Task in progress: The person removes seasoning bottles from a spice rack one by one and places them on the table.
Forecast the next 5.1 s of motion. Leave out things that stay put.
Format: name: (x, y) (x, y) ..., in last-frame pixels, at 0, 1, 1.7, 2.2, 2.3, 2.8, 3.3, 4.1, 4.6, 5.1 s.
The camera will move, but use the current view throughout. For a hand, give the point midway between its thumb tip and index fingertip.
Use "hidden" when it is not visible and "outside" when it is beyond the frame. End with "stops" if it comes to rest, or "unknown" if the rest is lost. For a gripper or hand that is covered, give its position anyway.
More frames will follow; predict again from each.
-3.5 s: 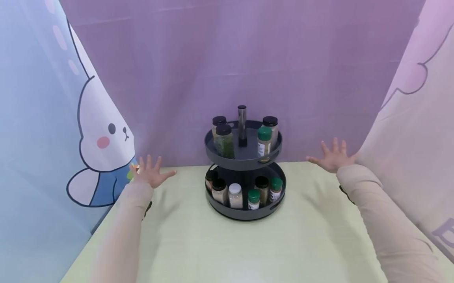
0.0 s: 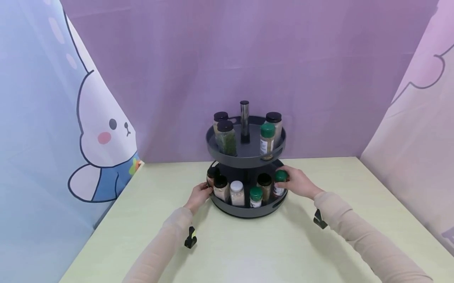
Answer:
green-capped bottle of reddish spice: (280, 182) (298, 173) (318, 179) (324, 182) (324, 182) (328, 184) (330, 185) (331, 188) stops
right hand: (275, 179) (294, 167) (314, 172) (319, 175) (319, 175) (323, 177) (324, 178) (325, 180) (326, 179) (327, 175)

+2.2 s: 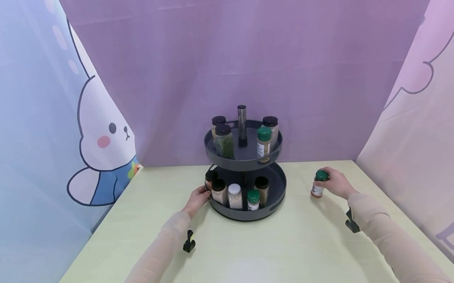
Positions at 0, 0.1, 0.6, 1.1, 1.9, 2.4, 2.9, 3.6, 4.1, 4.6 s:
right hand: (315, 178) (316, 178) (319, 180) (321, 181) (322, 183) (323, 182) (323, 177) (311, 173) (299, 175) (287, 178)

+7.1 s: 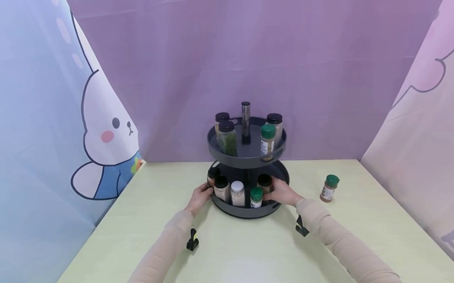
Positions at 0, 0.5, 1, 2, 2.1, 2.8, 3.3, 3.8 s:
black-capped jar of brownish spice: (265, 187) (264, 187) (265, 187) (268, 182) (269, 180) (286, 171) (299, 174) (310, 180)
right hand: (261, 187) (261, 187) (261, 187) (264, 183) (265, 180) (283, 171) (295, 173) (307, 182)

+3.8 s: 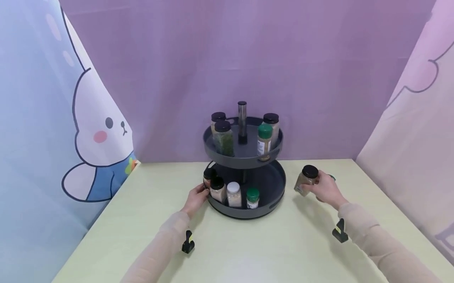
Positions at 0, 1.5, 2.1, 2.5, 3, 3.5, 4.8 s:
black-capped jar of brownish spice: (306, 180) (312, 189) stops
right hand: (304, 182) (309, 191) (311, 192) (311, 191) (311, 184) (311, 174) (285, 183)

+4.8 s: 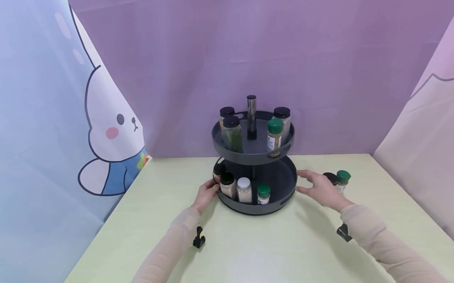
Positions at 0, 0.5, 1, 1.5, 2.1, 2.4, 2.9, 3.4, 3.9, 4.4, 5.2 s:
green-capped bottle of pale spice: (263, 195) (263, 195) (264, 195) (263, 195) (266, 193) (271, 189) (287, 182) (311, 183) (331, 189) (344, 193) (346, 197)
right hand: (296, 180) (270, 191) (259, 199) (259, 199) (261, 196) (267, 190) (283, 182) (307, 181) (327, 188) (339, 191) (342, 195)

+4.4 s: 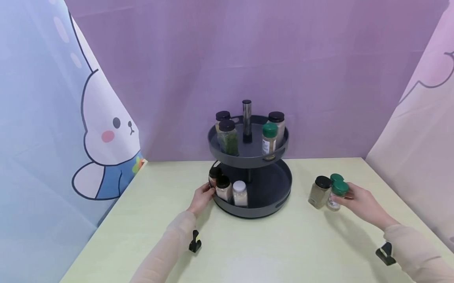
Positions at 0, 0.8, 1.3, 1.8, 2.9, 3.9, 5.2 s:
right hand: (332, 193) (336, 197) (336, 198) (335, 202) (309, 169) (280, 180) (286, 187)

